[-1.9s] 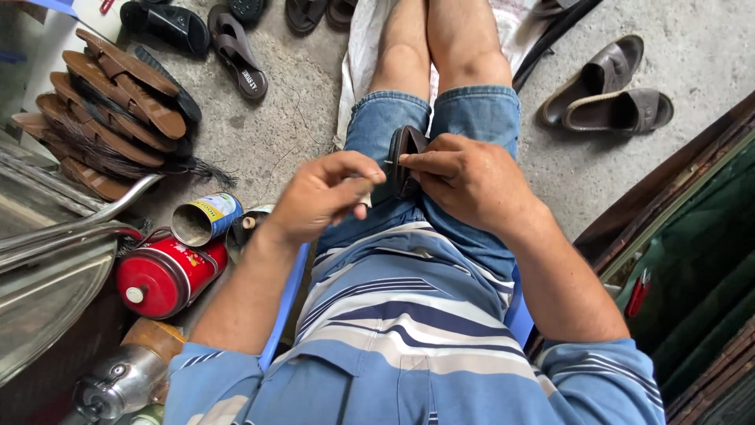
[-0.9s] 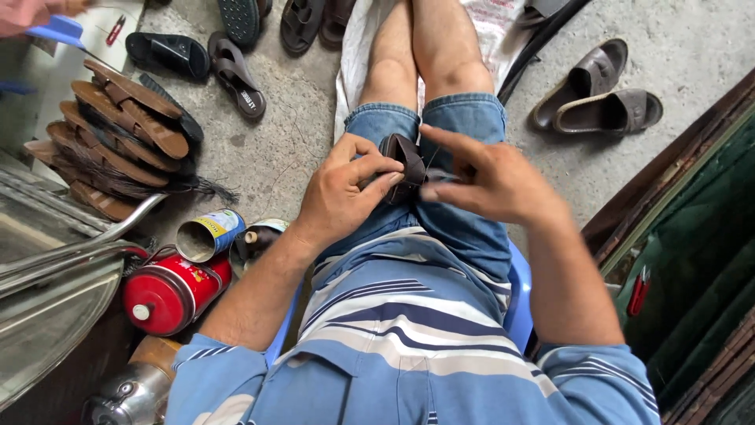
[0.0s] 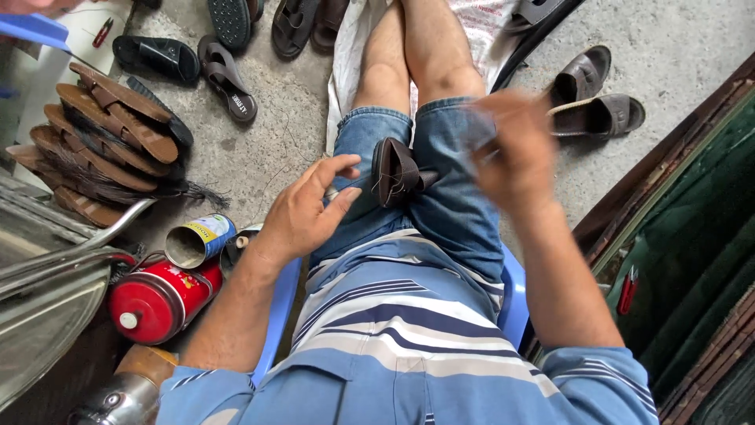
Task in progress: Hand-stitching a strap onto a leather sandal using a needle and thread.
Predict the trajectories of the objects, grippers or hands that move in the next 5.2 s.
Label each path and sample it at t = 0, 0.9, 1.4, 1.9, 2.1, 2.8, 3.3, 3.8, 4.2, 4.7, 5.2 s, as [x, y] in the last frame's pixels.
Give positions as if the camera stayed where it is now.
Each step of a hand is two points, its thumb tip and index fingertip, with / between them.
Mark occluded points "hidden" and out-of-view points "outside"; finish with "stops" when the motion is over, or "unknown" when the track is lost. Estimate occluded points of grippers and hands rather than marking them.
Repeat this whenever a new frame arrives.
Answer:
dark brown leather sandal: [396, 172] [390, 170] [396, 143] [390, 147] [387, 143] [390, 143] [385, 144] [384, 146] [383, 149] [387, 138] [393, 141]
stitching awl needle: hidden [400, 172] [407, 178] [387, 167] [377, 161] [372, 162] [368, 163] [367, 169] [370, 173] [373, 177] [376, 182]
left hand: [355, 193]/[359, 163] [356, 179]/[367, 161] [375, 185]/[365, 141] [303, 146]/[301, 130] [361, 176]/[358, 134] [376, 176]/[373, 141] [355, 185]/[357, 173] [355, 181]/[345, 155] [359, 183]/[371, 154] [374, 169]/[377, 163] [371, 198]/[374, 194]
right hand: [469, 128]/[474, 139] [391, 175]/[389, 170] [387, 181]/[385, 174] [413, 174]/[397, 164] [403, 168]/[381, 161] [401, 175]/[381, 166] [394, 171]/[382, 166] [389, 177]/[375, 169] [435, 176]/[397, 155] [389, 174]/[375, 147] [383, 191]/[388, 184]

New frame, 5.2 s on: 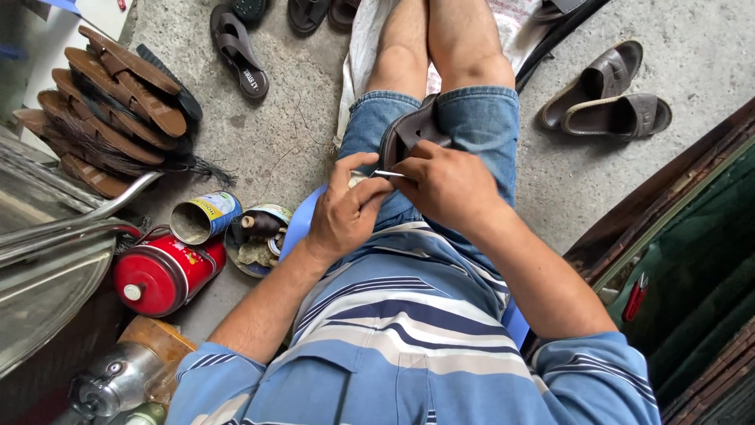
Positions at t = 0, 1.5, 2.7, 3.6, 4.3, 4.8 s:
left hand: [385, 190]/[388, 186] [347, 159]/[358, 154] [391, 177]/[392, 142] [372, 173]/[376, 159] [398, 167]/[406, 152] [384, 171]/[387, 162]
right hand: [397, 184]/[402, 176] [409, 187]/[402, 146] [421, 171]/[397, 163] [408, 178]/[392, 166] [464, 168]/[425, 143] [402, 168]/[409, 173]

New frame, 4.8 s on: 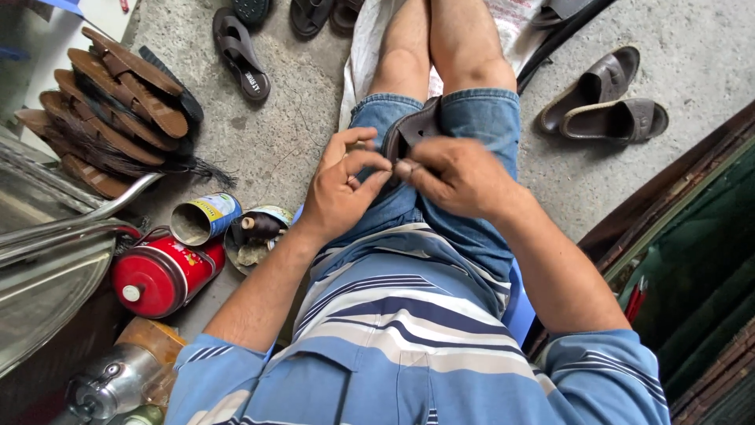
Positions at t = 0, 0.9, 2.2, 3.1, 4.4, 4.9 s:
stitching awl needle: hidden [406, 183] hidden [388, 183] hidden hidden
left hand: [385, 173]/[387, 164] [361, 212]/[374, 208] [388, 193]/[392, 151] [393, 195]/[393, 158] [405, 193]/[405, 166] [406, 178]/[409, 171]
right hand: [402, 170]/[409, 174] [409, 182]/[406, 178] [424, 186]/[396, 173] [410, 190]/[397, 185] [469, 185]/[433, 162] [466, 181]/[434, 153]

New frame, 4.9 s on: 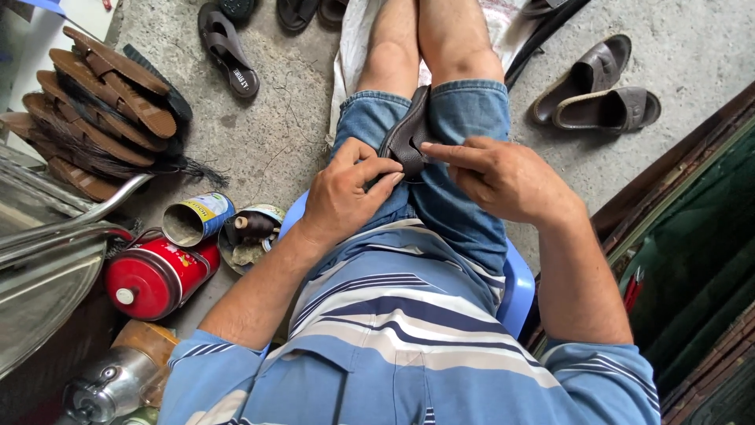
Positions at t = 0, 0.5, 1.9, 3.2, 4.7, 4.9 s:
left hand: [397, 173]/[400, 166] [380, 173]/[381, 164] [377, 212]/[368, 161] [381, 192]/[384, 149] [353, 225]/[354, 222] [371, 207]/[375, 194]
right hand: [457, 174]/[425, 147] [408, 170]/[397, 127] [393, 173]/[389, 167] [421, 180]/[387, 170] [416, 204]/[397, 199] [410, 204]/[393, 196]

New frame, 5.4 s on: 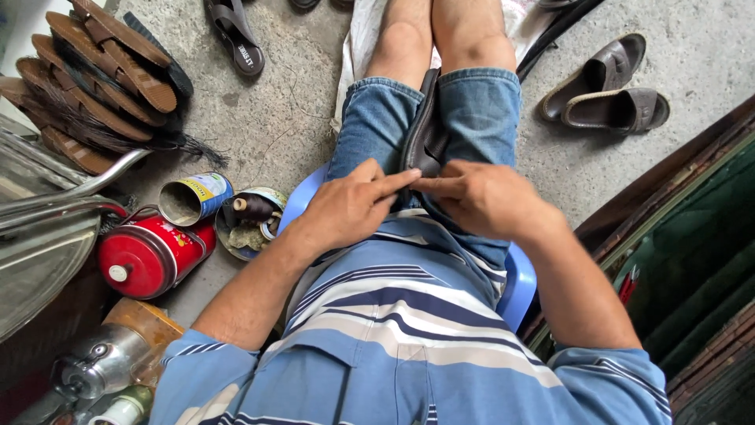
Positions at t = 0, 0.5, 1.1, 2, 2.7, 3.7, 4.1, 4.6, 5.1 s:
left hand: [390, 198]/[414, 176] [410, 184]/[416, 177] [394, 206]/[396, 205] [387, 192]/[392, 173] [394, 191]/[399, 145] [404, 189]/[405, 149] [354, 206]/[359, 199] [386, 196]/[393, 162] [410, 190]/[410, 158]
right hand: [442, 201]/[415, 185] [472, 182]/[438, 161] [410, 201]/[412, 197] [424, 148]/[430, 154] [431, 178]/[412, 168] [415, 180]/[412, 175] [421, 183]/[408, 173] [414, 185]/[399, 171] [475, 174]/[438, 153]

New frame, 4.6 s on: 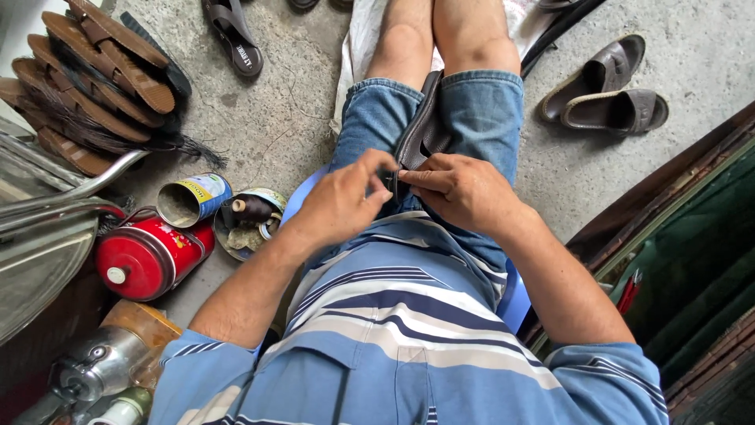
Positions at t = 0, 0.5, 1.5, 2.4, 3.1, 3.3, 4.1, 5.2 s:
left hand: [387, 199]/[394, 166] [411, 194]/[411, 162] [399, 196]/[401, 191] [384, 189]/[393, 169] [398, 190]/[405, 146] [398, 189]/[404, 146] [415, 201]/[416, 159] [379, 208]/[408, 179]
right hand: [415, 189]/[400, 175] [476, 178]/[440, 157] [407, 194]/[416, 181] [426, 157]/[430, 159] [439, 173]/[411, 165] [437, 174]/[412, 163] [428, 191]/[423, 188] [425, 214]/[405, 197]

